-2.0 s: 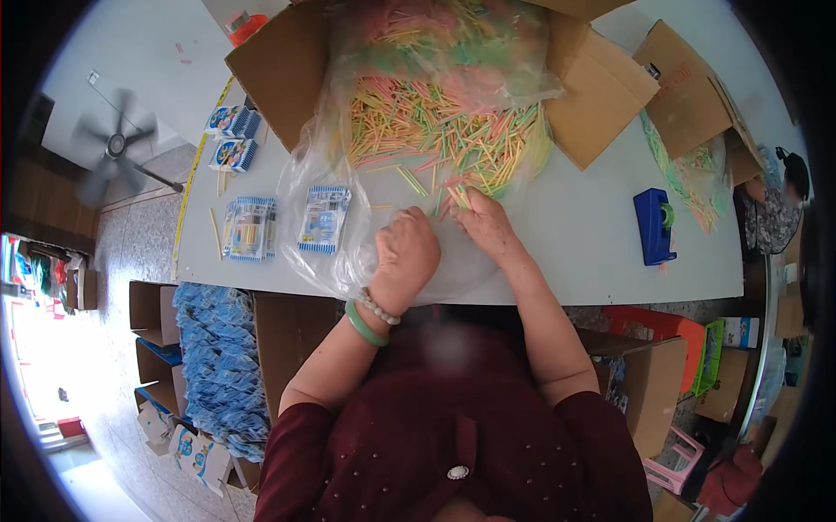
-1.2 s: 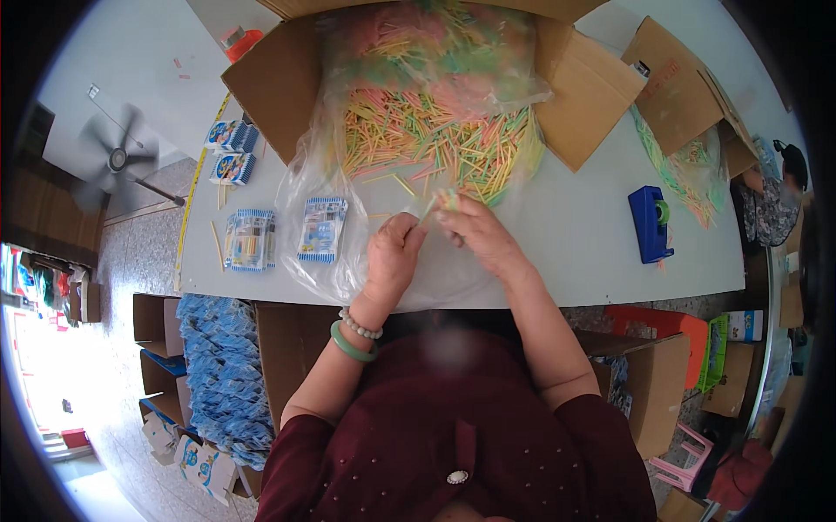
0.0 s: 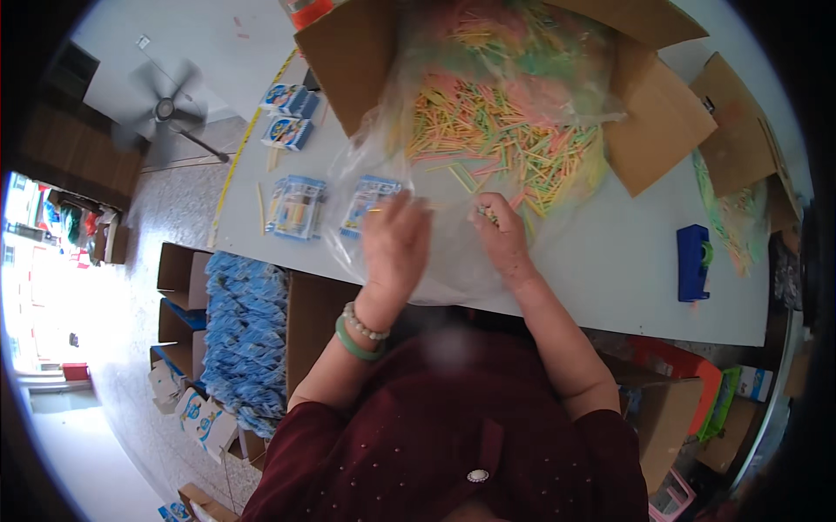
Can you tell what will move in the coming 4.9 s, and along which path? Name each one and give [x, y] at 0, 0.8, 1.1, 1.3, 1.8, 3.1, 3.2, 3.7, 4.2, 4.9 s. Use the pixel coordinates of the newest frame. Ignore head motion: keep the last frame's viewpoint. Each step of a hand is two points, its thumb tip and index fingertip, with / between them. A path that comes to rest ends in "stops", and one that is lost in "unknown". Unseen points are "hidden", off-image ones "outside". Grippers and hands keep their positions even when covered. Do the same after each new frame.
blue-striped clear pouch: [370, 202] [352, 185] [443, 218] [467, 229] [467, 233] [486, 250] [483, 253] [483, 249] [475, 212] [337, 212]
bunch of colored sticks: [489, 214] [475, 218] [476, 217] [496, 226] [499, 224] [506, 229] [508, 230] [492, 235] hidden hidden
left hand: [430, 217]/[422, 198] [342, 193]/[337, 186] [448, 222]/[453, 217] [461, 225]/[461, 226] [462, 237]/[455, 241] [481, 249]/[480, 248] [479, 245]/[481, 243] [486, 234]/[491, 234] [463, 210]/[476, 208] [342, 217]/[338, 216]
right hand: [474, 214]/[476, 205] [468, 220]/[471, 211] [461, 217]/[463, 214] [478, 225]/[483, 221] [476, 227]/[478, 223] [510, 202]/[501, 211] [519, 200]/[509, 206] [493, 203]/[486, 207] [490, 222]/[491, 211] [426, 271]/[424, 265]

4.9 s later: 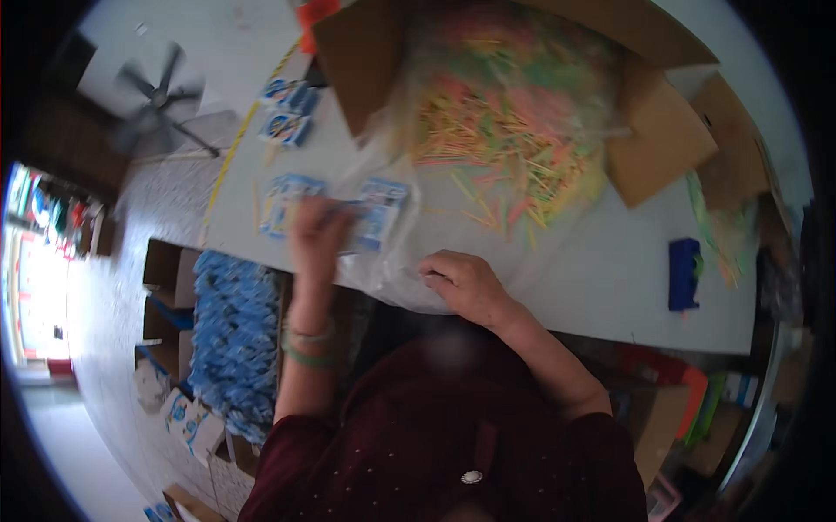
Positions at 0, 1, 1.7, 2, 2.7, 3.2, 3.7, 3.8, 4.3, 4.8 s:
blue-striped clear pouch: [342, 211] [307, 217] stops
left hand: [346, 217]/[343, 216] [473, 299]/[490, 280] [469, 298]/[485, 281] [451, 289]/[473, 275] [456, 288]/[472, 272] [466, 284]/[476, 269] [489, 227]/[493, 200] [490, 226]/[492, 200] [426, 211]/[428, 194] [537, 272]/[535, 259]
right hand: [430, 277]/[429, 271] [480, 187]/[475, 176] [470, 160]/[463, 157] [454, 149]/[459, 153] [470, 134]/[474, 145] [505, 157]/[507, 153] [459, 239]/[464, 220] [462, 236]/[464, 217] [434, 233]/[433, 235] [455, 202]/[453, 201]

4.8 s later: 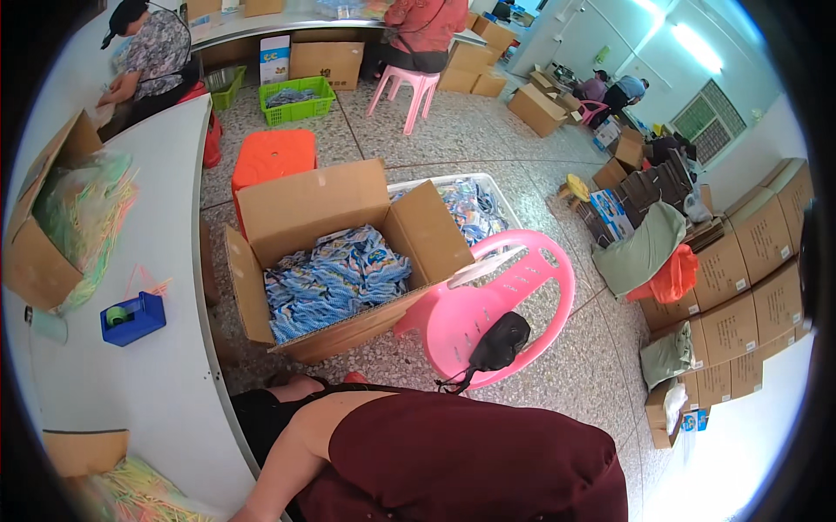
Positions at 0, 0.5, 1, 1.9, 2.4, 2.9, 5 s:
left hand: [229, 505]/[222, 501] [229, 447]/[228, 440] outside outside outside outside outside

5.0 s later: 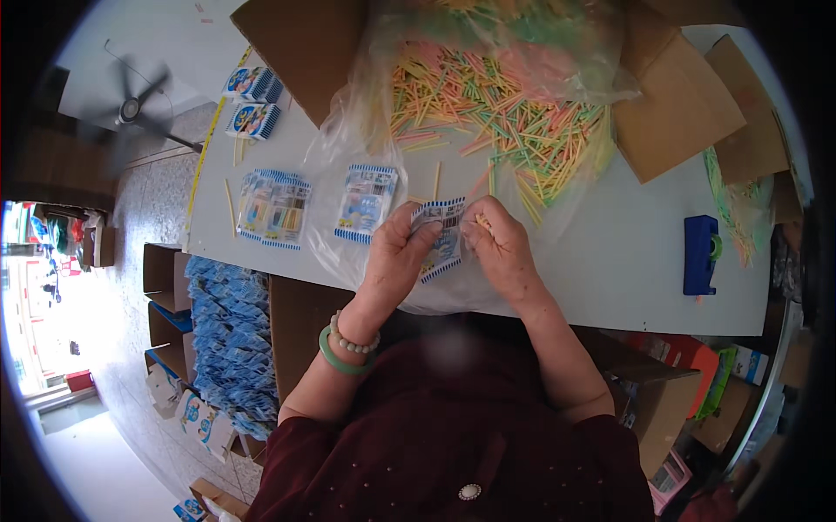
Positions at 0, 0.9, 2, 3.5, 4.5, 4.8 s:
blue-striped clear pouch: [440, 238] [452, 257] [488, 274] [490, 281] [492, 271] [492, 271]
bunch of colored sticks: [483, 224] hidden [528, 249] [530, 236] [535, 238] [538, 235]
left hand: [448, 227]/[439, 234] [447, 240]/[425, 255] [489, 261]/[482, 267] [490, 266]/[482, 276] [490, 259]/[488, 265] [488, 260]/[486, 265]
right hand: [460, 227]/[463, 220] [493, 237]/[495, 225] [530, 224]/[534, 226] [525, 212]/[527, 215] [544, 207]/[534, 212] [556, 202]/[541, 204]

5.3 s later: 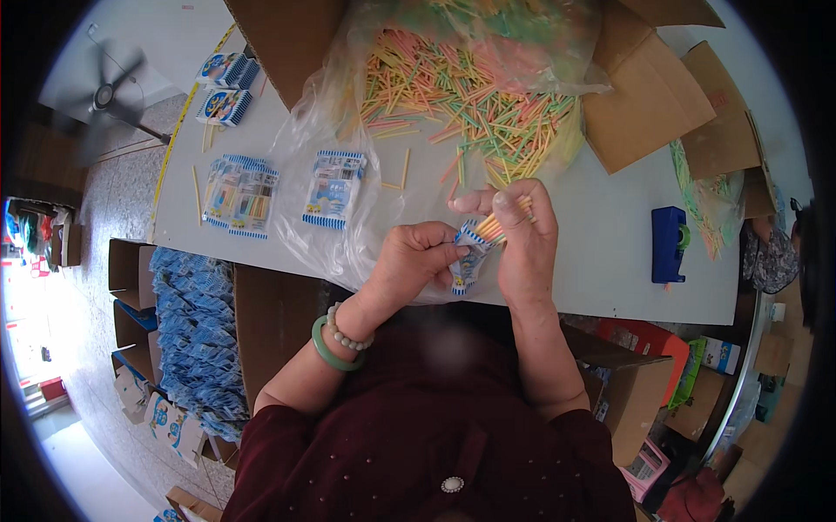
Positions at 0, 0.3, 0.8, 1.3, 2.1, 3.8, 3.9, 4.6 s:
blue-striped clear pouch: [468, 256] [465, 251] [466, 224] [469, 207] [457, 197] [248, 212] stops
bunch of colored sticks: [502, 221] [490, 223] [472, 213] hidden hidden hidden hidden hidden
left hand: [464, 250]/[464, 253] [468, 248]/[471, 244] [450, 221]/[465, 204] [454, 214]/[467, 198] [440, 201]/[446, 190] [457, 238]/[460, 231] [474, 243]/[475, 238] [463, 226]/[466, 207]
right hand: [505, 193]/[497, 198] [477, 213]/[474, 218] [472, 233]/[472, 206] [476, 218]/[486, 210] [446, 216]/[446, 202] [542, 138]/[537, 121] [553, 138]/[551, 122] [501, 141]/[514, 135]

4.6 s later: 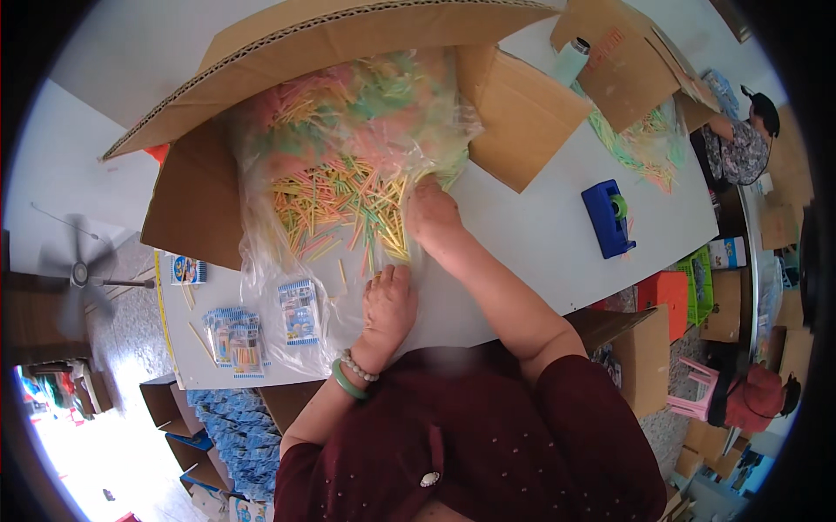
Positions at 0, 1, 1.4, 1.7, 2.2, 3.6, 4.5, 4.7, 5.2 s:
blue-striped clear pouch: [299, 312] [299, 312] [299, 312] [299, 312] [299, 312] [345, 323] [370, 317] stops
bunch of colored sticks: hidden hidden hidden [408, 196] hidden hidden [406, 281] [407, 278] [410, 270]
left hand: [410, 291]/[405, 277] [421, 303]/[431, 287] [423, 303]/[432, 287] [415, 273]/[412, 263] [398, 285]/[391, 259] [329, 324]/[331, 314] [366, 307]/[369, 303] [373, 308]/[371, 315] [368, 310]/[363, 318]
right hand: [413, 202]/[424, 189] [434, 245]/[426, 236] [422, 225]/[419, 218] [413, 208]/[414, 198] [380, 282]/[383, 273] [393, 307]/[393, 298] [399, 287]/[396, 280] [386, 289]/[380, 278] [395, 247]/[391, 253]

